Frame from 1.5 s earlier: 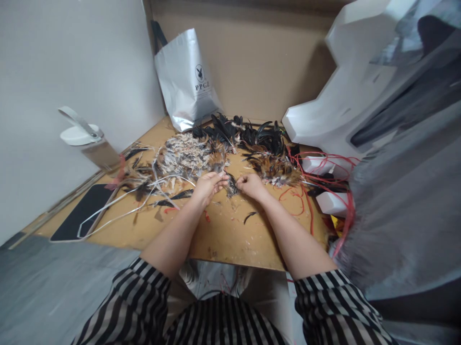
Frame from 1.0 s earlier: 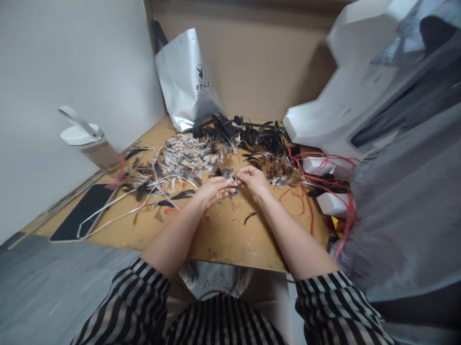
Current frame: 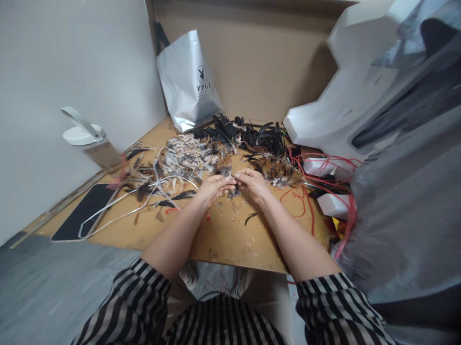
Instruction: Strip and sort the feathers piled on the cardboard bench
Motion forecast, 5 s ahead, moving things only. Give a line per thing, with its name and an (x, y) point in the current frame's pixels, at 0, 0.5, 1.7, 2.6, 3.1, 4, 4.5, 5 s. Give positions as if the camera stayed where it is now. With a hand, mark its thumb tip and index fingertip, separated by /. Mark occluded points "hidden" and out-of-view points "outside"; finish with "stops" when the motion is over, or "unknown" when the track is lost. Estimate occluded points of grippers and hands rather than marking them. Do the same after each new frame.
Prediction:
right hand: (235, 175)/(237, 177) (233, 177)/(236, 179) (239, 178)/(241, 179) (239, 176)/(244, 177) (234, 175)/(238, 179) (234, 175)/(239, 180) (236, 174)/(238, 178) (235, 188)/(237, 191)

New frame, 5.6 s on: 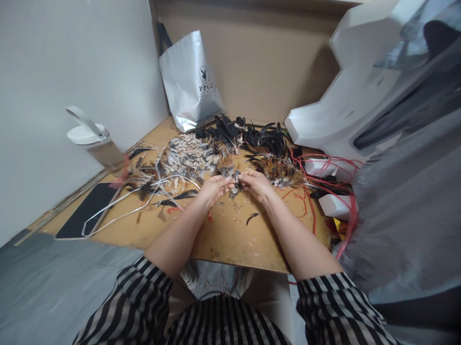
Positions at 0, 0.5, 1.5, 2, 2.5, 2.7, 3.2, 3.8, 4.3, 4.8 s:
thin dark curved feather: hidden hidden (230, 176) (236, 167) (240, 163) (240, 164) (235, 164) (239, 165) hidden hidden
left hand: (232, 179)/(232, 180) (233, 181)/(234, 182) (223, 173)/(223, 174) (224, 174)/(224, 176) (233, 182)/(235, 182) (233, 183)/(236, 181) (229, 181)/(231, 178) (233, 179)/(234, 180) stops
right hand: (238, 177)/(240, 178) (236, 176)/(236, 178) (231, 179)/(234, 185) (234, 173)/(236, 176) (239, 170)/(240, 176) (237, 171)/(239, 176) (236, 177)/(235, 177) (235, 174)/(237, 179) stops

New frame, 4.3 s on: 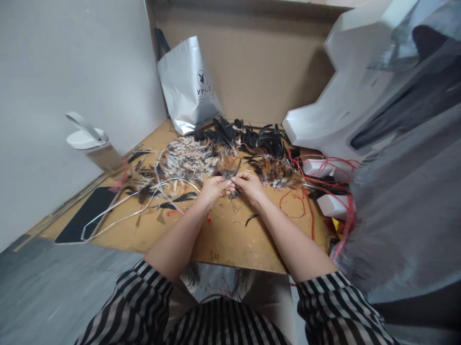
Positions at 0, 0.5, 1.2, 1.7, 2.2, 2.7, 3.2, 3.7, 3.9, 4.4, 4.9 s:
bunch of brown feathers: (228, 170) (229, 169) (224, 164) (221, 163) (222, 162) (223, 165) (229, 171) (233, 173) (232, 173) (232, 173) (224, 167)
left hand: (234, 182)/(232, 184) (234, 182)/(233, 185) (227, 178)/(229, 182) (227, 177)/(227, 180) (228, 178)/(228, 180) (229, 178)/(228, 182) (234, 183)/(233, 186) (235, 185)/(235, 188) (235, 185)/(237, 186) (238, 188)/(238, 191) (230, 179)/(230, 182)
right hand: (232, 178)/(235, 180) (233, 178)/(237, 181) (242, 179)/(242, 182) (242, 190)/(243, 192) (245, 191)/(243, 193) (246, 180)/(245, 184) (235, 186)/(233, 190) (236, 188)/(237, 190) (239, 183)/(241, 186) (238, 183)/(240, 186) (247, 194)/(246, 194)

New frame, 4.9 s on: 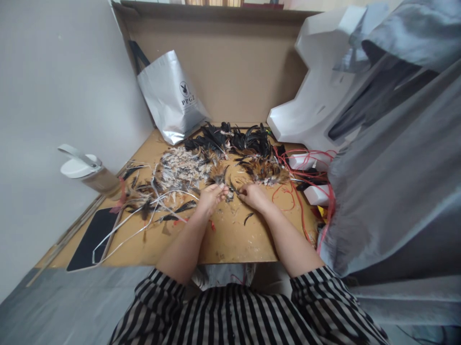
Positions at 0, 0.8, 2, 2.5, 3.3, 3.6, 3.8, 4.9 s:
curved black feather: (232, 183) (226, 175) hidden hidden hidden hidden hidden hidden
narrow dark brown feather: hidden hidden hidden hidden (231, 189) (233, 187) (238, 180) (225, 172)
left hand: (225, 185)/(226, 187) (226, 186)/(227, 187) (231, 188)/(231, 190) (232, 189)/(232, 192) (218, 180)/(219, 182) (218, 181)/(219, 181) (219, 181)/(219, 182) (226, 186)/(226, 186)
right hand: (242, 195)/(241, 195) (228, 187)/(230, 189) (231, 185)/(233, 186) (231, 185)/(234, 187) (235, 193)/(232, 190) (238, 186)/(237, 188) (245, 179)/(246, 181) (231, 184)/(231, 186)

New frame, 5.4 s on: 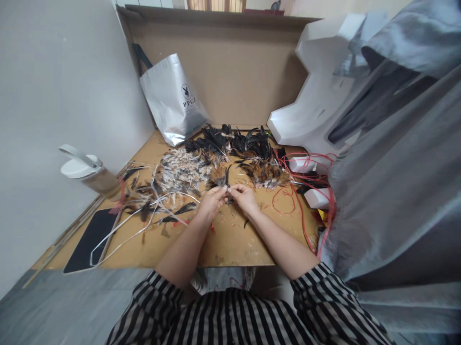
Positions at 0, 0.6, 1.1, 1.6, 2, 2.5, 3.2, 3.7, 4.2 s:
long dark feather with grey base: hidden hidden hidden hidden hidden (232, 191) (232, 175) (227, 173) (231, 172)
right hand: (228, 189)/(229, 191) (231, 187)/(231, 187) (232, 187)/(234, 188) (241, 182)/(241, 181) (241, 190)/(240, 191) (239, 193)/(237, 192) (241, 183)/(241, 184) (230, 189)/(230, 189) (230, 189)/(233, 195)

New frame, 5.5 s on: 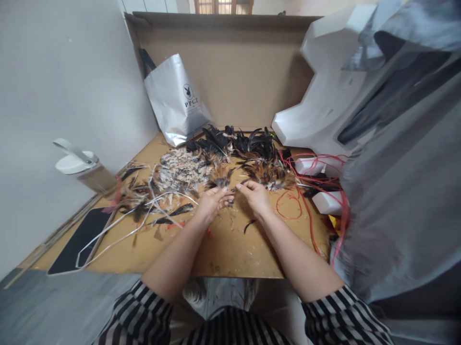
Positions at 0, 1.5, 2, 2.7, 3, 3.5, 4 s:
left hand: (228, 189)/(229, 192) (237, 196)/(237, 199) (230, 191)/(233, 192) (231, 193)/(234, 195) (236, 198)/(237, 205) (238, 198)/(239, 199) (235, 194)/(235, 198)
right hand: (237, 184)/(241, 192) (232, 189)/(236, 196) (228, 198)/(229, 180) (231, 191)/(233, 190) (232, 192)/(236, 201) (231, 190)/(238, 198) (232, 188)/(235, 194)

